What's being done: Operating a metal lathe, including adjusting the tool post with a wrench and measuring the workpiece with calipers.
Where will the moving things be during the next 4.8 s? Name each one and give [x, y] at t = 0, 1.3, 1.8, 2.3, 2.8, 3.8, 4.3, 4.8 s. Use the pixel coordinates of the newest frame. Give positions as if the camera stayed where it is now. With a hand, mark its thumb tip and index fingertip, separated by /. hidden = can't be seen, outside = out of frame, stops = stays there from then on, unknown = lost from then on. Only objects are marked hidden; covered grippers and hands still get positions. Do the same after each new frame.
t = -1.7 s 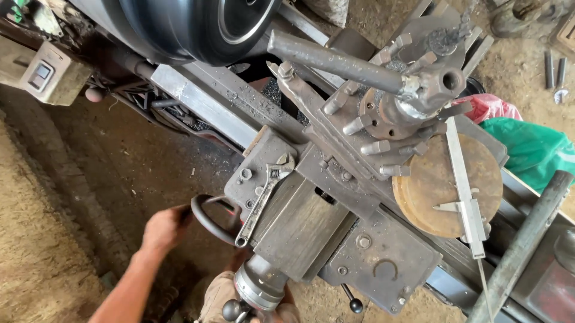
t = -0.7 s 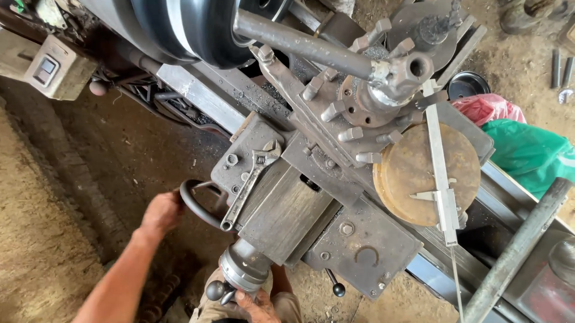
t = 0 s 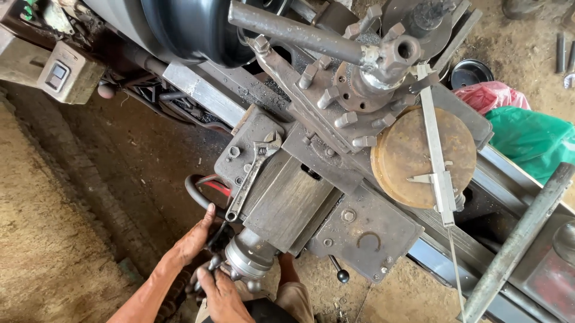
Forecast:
left hand: [212, 203]/[235, 225] [183, 166]/[181, 196] [184, 161]/[182, 192] [202, 260]/[191, 243] [257, 267]/[236, 273] [265, 278]/[241, 284] [264, 281]/[243, 279] [264, 284]/[256, 291]
right hand: [202, 265]/[210, 273] [200, 276]/[199, 293] [206, 257]/[200, 273] [233, 284]/[231, 288] [357, 302]/[351, 300] outside stops

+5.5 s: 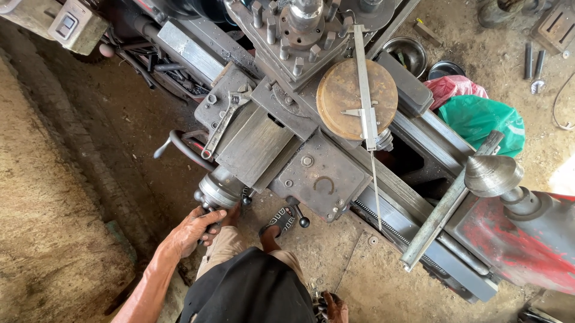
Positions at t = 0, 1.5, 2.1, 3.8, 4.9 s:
left hand: [224, 213]/[214, 212] [167, 161]/[164, 158] [190, 168]/[182, 146] [198, 194]/[188, 182] [192, 188]/[193, 190]
right hand: [326, 288]/[322, 292] [233, 234]/[234, 230] [208, 216]/[205, 223] [179, 212]/[187, 202] [199, 218]/[216, 230]

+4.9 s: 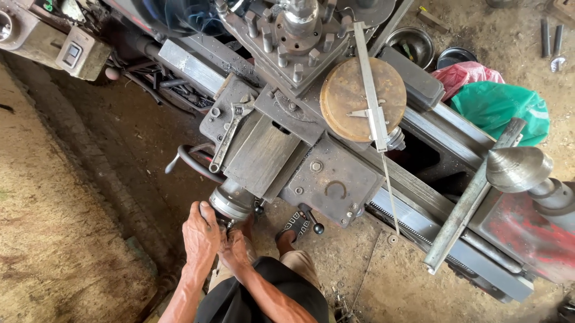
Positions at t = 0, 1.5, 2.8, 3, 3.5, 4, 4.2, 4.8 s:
left hand: [206, 205]/[208, 207] [204, 198]/[204, 213] [184, 168]/[188, 147] [199, 184]/[193, 151] [190, 176]/[188, 162] stops
right hand: [216, 234]/[233, 245] [224, 233]/[221, 262] [208, 216]/[211, 220] [203, 206]/[203, 216] [199, 204]/[202, 210] [199, 205]/[203, 212] [199, 208]/[203, 215] [204, 217]/[211, 227]

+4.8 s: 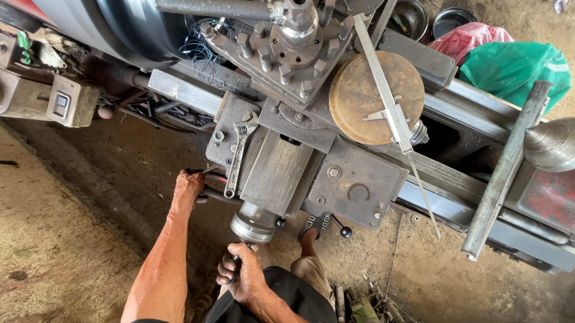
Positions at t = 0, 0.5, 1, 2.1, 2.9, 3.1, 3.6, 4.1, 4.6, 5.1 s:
left hand: [204, 201]/[200, 180] [206, 202]/[199, 180] [205, 202]/[197, 180] [200, 199]/[198, 180] [203, 200]/[199, 180] [202, 199]/[199, 180] [200, 199]/[199, 181] [199, 199]/[198, 181] [202, 196]/[200, 182] [196, 176]/[200, 181]
right hand: [229, 246]/[238, 256] [233, 249]/[233, 251] [241, 253]/[234, 253] [260, 255]/[237, 256] [242, 248]/[248, 258] [243, 248]/[236, 247] [246, 250]/[244, 248] [245, 252]/[246, 252] stops

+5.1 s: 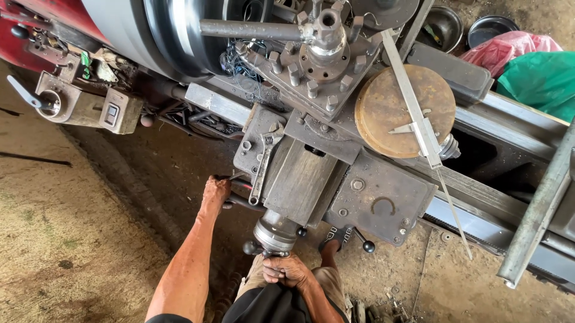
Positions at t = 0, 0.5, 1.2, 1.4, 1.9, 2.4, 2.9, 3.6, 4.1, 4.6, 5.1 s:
left hand: [221, 181]/[225, 186] [223, 191]/[225, 187] [225, 192]/[225, 187] [229, 209]/[222, 185] [225, 203]/[224, 189] stops
right hand: [264, 263]/[262, 257] [264, 259]/[262, 257] [231, 243]/[221, 247] [235, 249]/[223, 246] [286, 246]/[242, 239] [296, 247]/[238, 243] [298, 250]/[245, 239] [296, 255]/[245, 238] [291, 255]/[253, 234] [285, 255]/[262, 236] [276, 256]/[265, 238]

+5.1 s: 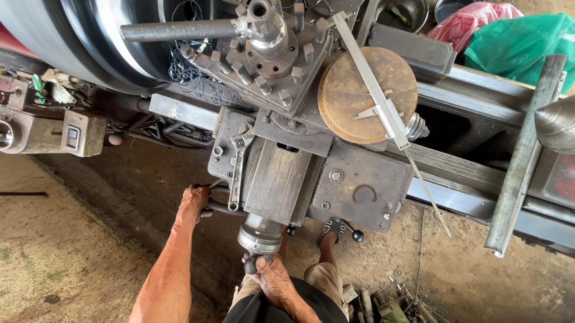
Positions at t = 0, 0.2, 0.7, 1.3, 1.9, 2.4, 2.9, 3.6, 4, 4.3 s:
left hand: [210, 214]/[208, 192] [212, 215]/[209, 190] [207, 214]/[208, 193] [208, 212]/[209, 192] [208, 212]/[208, 192] [208, 213]/[209, 193] [208, 212]/[208, 193] [206, 206]/[209, 191] [206, 193]/[210, 191] [205, 194]/[210, 191]
right hand: [263, 261]/[252, 244] [259, 259]/[255, 244] [246, 255]/[265, 234] [245, 254]/[259, 237] [244, 254]/[258, 243] [244, 259]/[260, 247] [220, 258]/[216, 274] [231, 248]/[235, 254] [222, 250]/[237, 256] [223, 260]/[233, 268]

